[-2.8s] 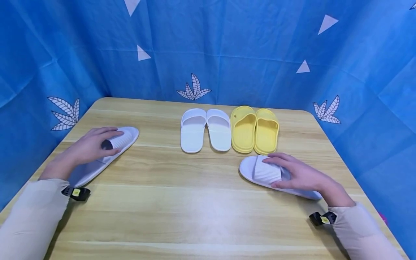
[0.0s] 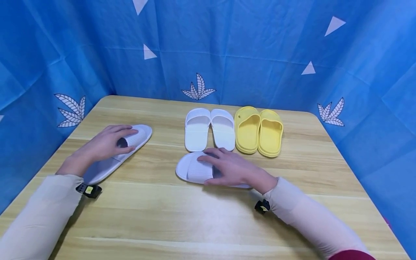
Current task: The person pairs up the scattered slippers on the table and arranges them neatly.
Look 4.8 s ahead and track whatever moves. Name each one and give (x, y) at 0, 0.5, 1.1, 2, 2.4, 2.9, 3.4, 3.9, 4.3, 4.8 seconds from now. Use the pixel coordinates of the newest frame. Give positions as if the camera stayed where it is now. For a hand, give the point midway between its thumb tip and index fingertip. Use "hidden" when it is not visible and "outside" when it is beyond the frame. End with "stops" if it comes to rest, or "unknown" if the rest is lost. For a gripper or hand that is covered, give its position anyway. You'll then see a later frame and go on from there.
lavender slipper: (118, 154) (119, 153) (120, 153) (120, 149) (120, 147) (120, 145) (120, 144) (118, 145) (119, 145) (123, 143)
lavender slipper: (214, 170) (211, 172) (197, 170) (180, 159) (176, 155) (172, 150) (171, 147) (169, 148) (168, 148) (167, 145)
right hand: (199, 171) (196, 176) (179, 172) (159, 150) (156, 143) (155, 134) (153, 131) (152, 132) (150, 131) (152, 126)

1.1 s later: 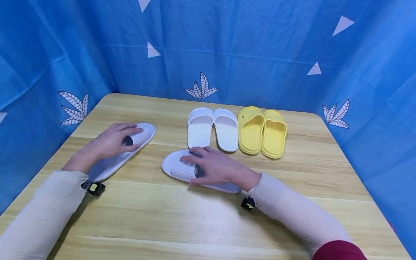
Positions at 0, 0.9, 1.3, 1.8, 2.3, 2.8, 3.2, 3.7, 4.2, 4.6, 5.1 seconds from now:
lavender slipper: (123, 152) (123, 148) (123, 146) (123, 144) (123, 143) (121, 144) (122, 144) (126, 142) (130, 139) (133, 136) (137, 133)
lavender slipper: (200, 171) (183, 160) (179, 155) (175, 150) (174, 147) (172, 148) (171, 147) (170, 144) (169, 139) (170, 135) (171, 132)
left hand: (137, 139) (136, 134) (135, 131) (136, 128) (136, 127) (135, 130) (135, 129) (138, 126) (141, 122) (143, 120) (147, 117)
right hand: (182, 172) (163, 150) (160, 143) (158, 134) (156, 131) (155, 131) (153, 130) (155, 125) (157, 119) (159, 116) (161, 114)

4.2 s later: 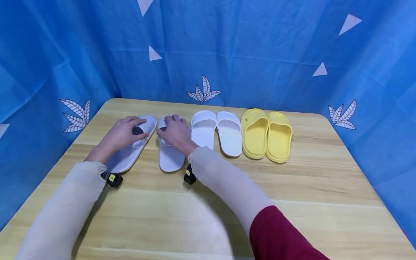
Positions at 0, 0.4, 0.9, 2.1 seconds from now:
lavender slipper: (132, 144) (135, 142) (140, 138) (148, 134)
lavender slipper: (172, 144) (173, 140) (173, 137) (173, 135)
left hand: (143, 127) (145, 125) (149, 122) (156, 116)
right hand: (159, 124) (161, 121) (163, 118) (171, 116)

